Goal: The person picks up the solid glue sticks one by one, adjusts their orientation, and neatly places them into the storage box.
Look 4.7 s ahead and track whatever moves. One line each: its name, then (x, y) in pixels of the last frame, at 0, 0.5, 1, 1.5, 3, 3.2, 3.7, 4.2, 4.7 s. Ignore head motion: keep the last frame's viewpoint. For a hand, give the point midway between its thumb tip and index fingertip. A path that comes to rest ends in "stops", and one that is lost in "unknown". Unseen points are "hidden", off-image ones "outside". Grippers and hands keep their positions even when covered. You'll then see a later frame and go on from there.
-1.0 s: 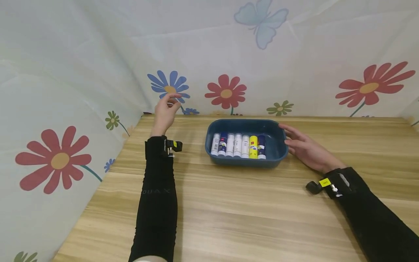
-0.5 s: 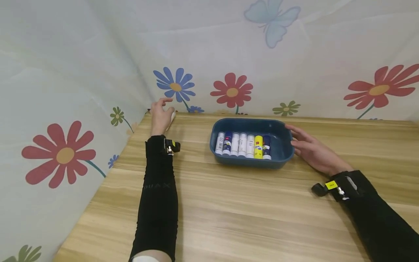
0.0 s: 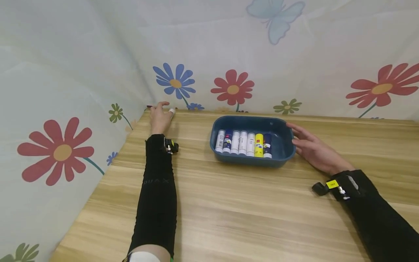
white glue stick: (172, 111) (171, 112) (171, 114) (172, 115) (182, 118) (183, 117) (191, 115) (198, 117) (201, 115)
left hand: (175, 108) (177, 111) (177, 114) (177, 117) (189, 112) (191, 112) (198, 111) (205, 113) (209, 111)

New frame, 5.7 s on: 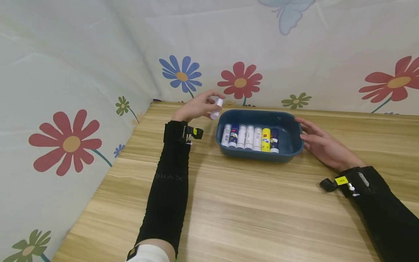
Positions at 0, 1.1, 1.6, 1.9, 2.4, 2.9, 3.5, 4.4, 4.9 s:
white glue stick: (217, 108) (237, 114) (246, 119) (256, 121) (274, 123) (281, 128) (284, 137) (284, 141) (283, 142)
left hand: (226, 104) (246, 111) (256, 116) (266, 120) (284, 123) (292, 129) (295, 135) (291, 141) (292, 141)

